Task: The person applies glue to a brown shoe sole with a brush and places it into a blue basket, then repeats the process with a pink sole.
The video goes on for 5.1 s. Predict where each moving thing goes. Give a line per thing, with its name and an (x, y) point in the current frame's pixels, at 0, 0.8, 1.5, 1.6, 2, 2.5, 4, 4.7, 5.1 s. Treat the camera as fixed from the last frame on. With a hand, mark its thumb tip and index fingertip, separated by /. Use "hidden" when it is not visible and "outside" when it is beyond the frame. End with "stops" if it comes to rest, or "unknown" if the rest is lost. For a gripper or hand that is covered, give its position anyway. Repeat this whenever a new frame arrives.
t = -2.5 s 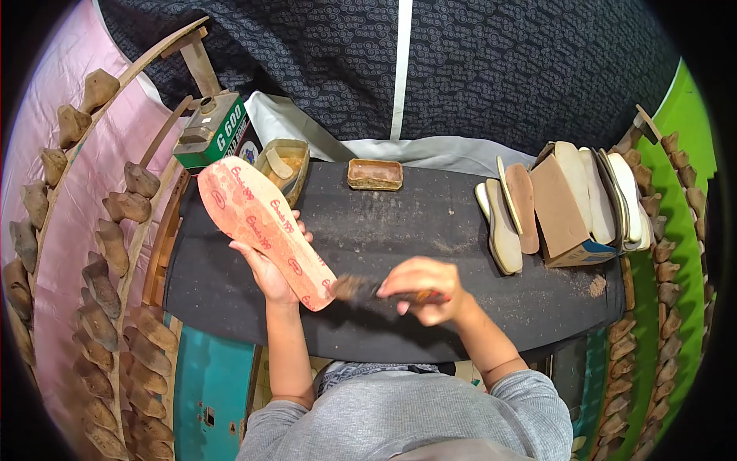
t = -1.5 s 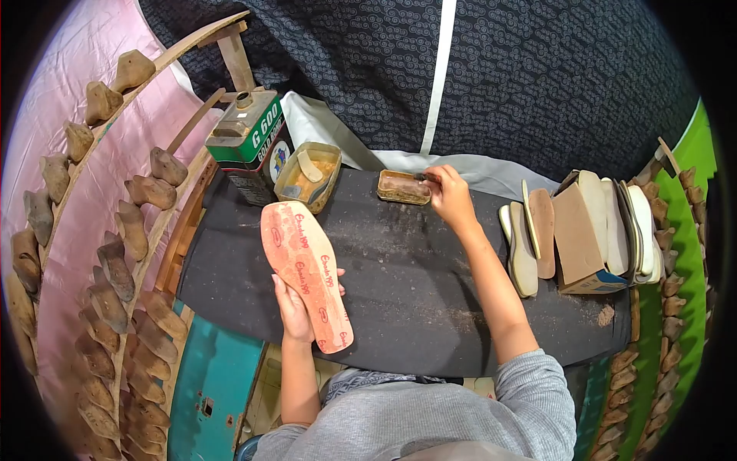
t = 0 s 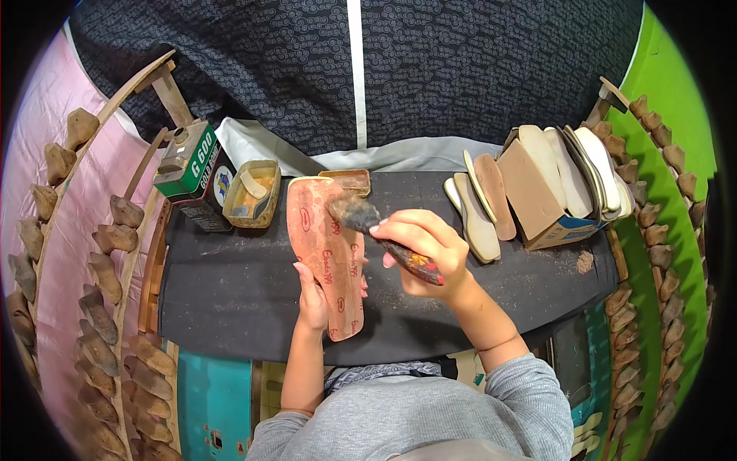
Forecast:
pink printed shoe sole: (329, 255) (336, 252) (330, 241) (337, 243) (329, 243) (330, 249) (300, 233) (303, 239) (296, 237)
glue brush with red-tipped handle: (386, 237) (381, 225) (383, 252) (392, 227) (393, 254) (398, 245) (369, 261) (355, 264) (364, 273)
left hand: (288, 263)/(352, 249) (295, 254)/(358, 251) (290, 243)/(348, 234) (296, 243)/(356, 238) (287, 244)/(345, 233) (291, 248)/(350, 244) (262, 243)/(308, 212) (262, 246)/(298, 215) (258, 245)/(301, 215)
right hand: (386, 249)/(380, 230) (386, 237)/(378, 219) (388, 260)/(377, 241) (393, 244)/(388, 225) (396, 268)/(389, 246) (396, 258)/(395, 239) (371, 279)/(363, 256) (358, 279)/(352, 263) (362, 288)/(356, 273)

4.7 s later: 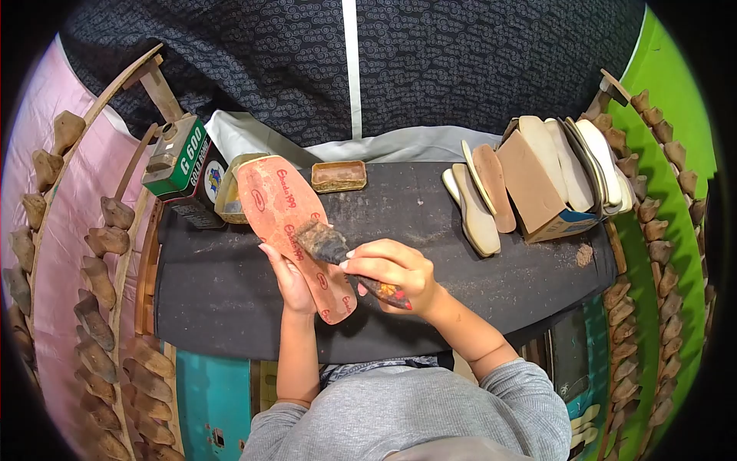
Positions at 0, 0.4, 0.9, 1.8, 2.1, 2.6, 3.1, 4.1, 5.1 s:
pink printed shoe sole: (297, 237) (290, 236) (290, 234) (275, 227) (295, 235) (288, 223) (279, 220) (269, 222) (273, 226)
glue brush with red-tipped handle: (354, 266) (363, 275) (367, 277) (369, 302) (385, 275) (366, 302) (367, 306) (362, 309) (366, 290)
left hand: (255, 247)/(292, 212) (251, 246)/(295, 213) (249, 243)/(292, 207) (234, 240)/(282, 199) (259, 231)/(294, 202) (262, 231)/(294, 199) (252, 233)/(290, 197) (244, 230)/(274, 194) (250, 239)/(283, 204)
right hand: (356, 281)/(350, 266) (361, 291)/(355, 276) (367, 288)/(363, 274) (370, 312)/(366, 299) (386, 286)/(386, 272) (370, 316)/(360, 299) (363, 325)/(356, 306) (365, 325)/(356, 308) (374, 300)/(358, 289)

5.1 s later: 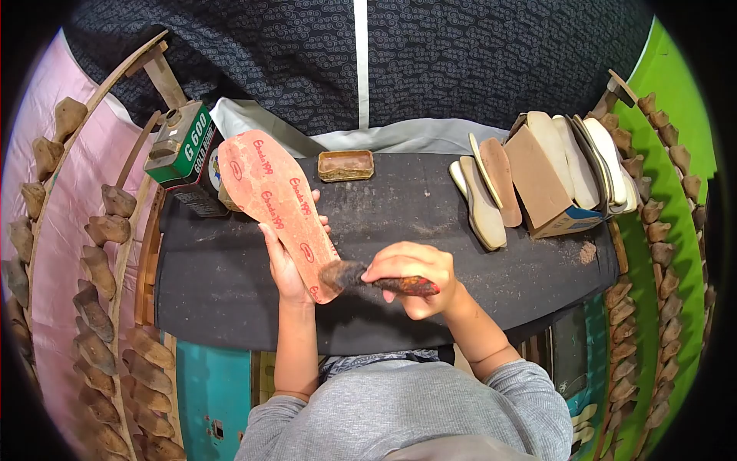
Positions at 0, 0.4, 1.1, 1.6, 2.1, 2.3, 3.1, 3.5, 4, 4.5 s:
pink printed shoe sole: (281, 213) (285, 217) (268, 215) (276, 217) (273, 215) (277, 211) (275, 217) (267, 210) (264, 210) (259, 209)
glue brush with red-tipped handle: (378, 280) (373, 273) (372, 268) (375, 264) (375, 262) (379, 258) (409, 243) (393, 255) (383, 264) (368, 279)
left hand: (257, 226)/(291, 191) (257, 227)/(292, 193) (245, 235)/(273, 190) (249, 233)/(280, 191) (247, 224)/(279, 188) (255, 221)/(291, 186) (240, 221)/(279, 182) (243, 226)/(278, 183) (240, 223)/(271, 183) (238, 225)/(261, 185)
right hand: (385, 290)/(370, 278) (379, 286)/(370, 270) (370, 276)/(367, 261) (365, 270)/(370, 254) (372, 266)/(377, 254) (374, 261)/(379, 249) (407, 243)/(410, 235) (389, 257)/(392, 245) (380, 269)/(382, 256) (362, 287)/(366, 271)

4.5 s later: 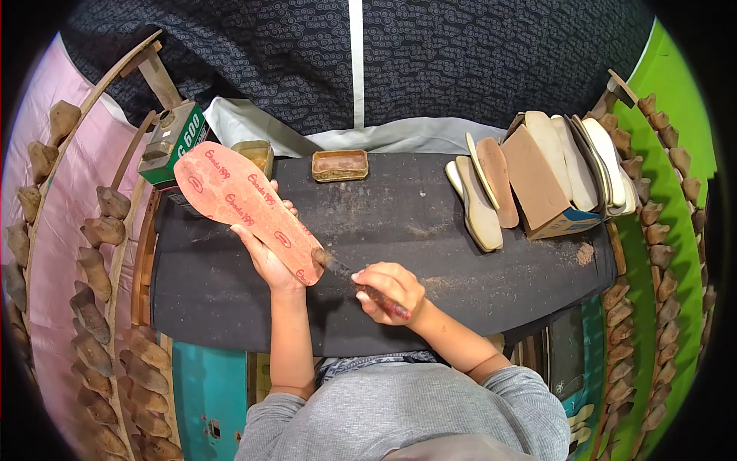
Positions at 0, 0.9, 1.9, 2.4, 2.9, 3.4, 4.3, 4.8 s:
pink printed shoe sole: (250, 212) (258, 220) (279, 217) (271, 219) (330, 229) (267, 226) (292, 257) (306, 251)
glue brush with red-tipped handle: (359, 284) (383, 254) (371, 286) (372, 288) (367, 216) (359, 294) (362, 166) (356, 167)
left hand: (229, 228)/(252, 187) (227, 236)/(255, 192) (253, 232)/(289, 201) (245, 234)/(276, 200) (309, 246)/(340, 223) (245, 239)/(276, 209) (268, 263)/(299, 239) (282, 257)/(315, 236)
right hand: (353, 292)/(358, 276) (384, 260)/(382, 246) (374, 299)/(366, 282) (378, 297)/(369, 285) (368, 230)/(365, 209) (376, 298)/(358, 293) (360, 168)/(365, 160) (374, 184)/(386, 168)

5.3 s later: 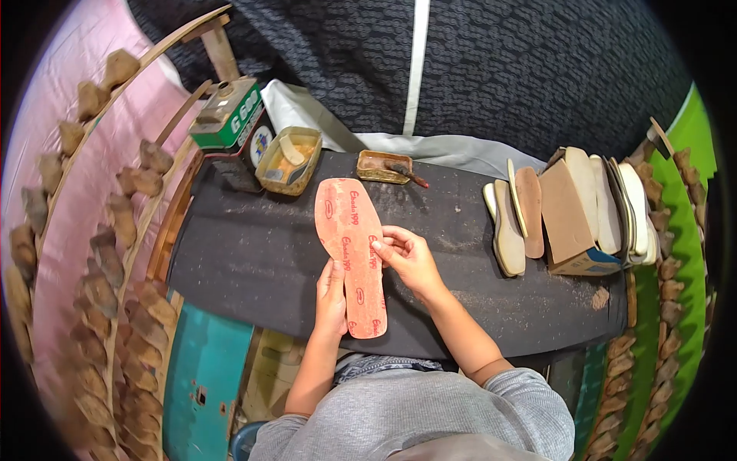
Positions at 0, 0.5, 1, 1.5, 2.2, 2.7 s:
pink printed shoe sole: (355, 256) (374, 356) outside outside outside (293, 447)
left hand: (335, 262)/(353, 251) (369, 368)/(352, 349) outside outside outside outside/(281, 460)
right hand: (374, 245)/(371, 233) (393, 348)/(383, 333) outside/(332, 459) outside (283, 457)/(285, 454) (298, 427)/(303, 425)

